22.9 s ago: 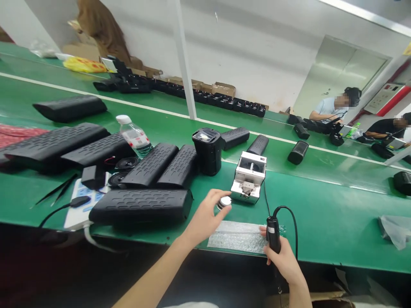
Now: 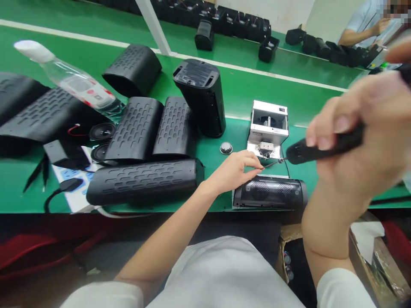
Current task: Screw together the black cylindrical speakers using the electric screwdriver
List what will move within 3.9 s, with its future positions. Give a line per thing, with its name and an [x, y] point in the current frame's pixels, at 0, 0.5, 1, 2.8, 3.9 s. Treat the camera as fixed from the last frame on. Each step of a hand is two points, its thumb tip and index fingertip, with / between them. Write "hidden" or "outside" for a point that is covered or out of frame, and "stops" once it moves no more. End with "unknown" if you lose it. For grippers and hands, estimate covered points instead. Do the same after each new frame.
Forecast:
black electric screwdriver: hidden [314, 83] hidden [343, 78] [341, 92]
left hand: [260, 170]/[261, 175] [255, 172]/[252, 185] [253, 192]/[258, 179] [261, 162]/[265, 163] [265, 162]/[266, 163]

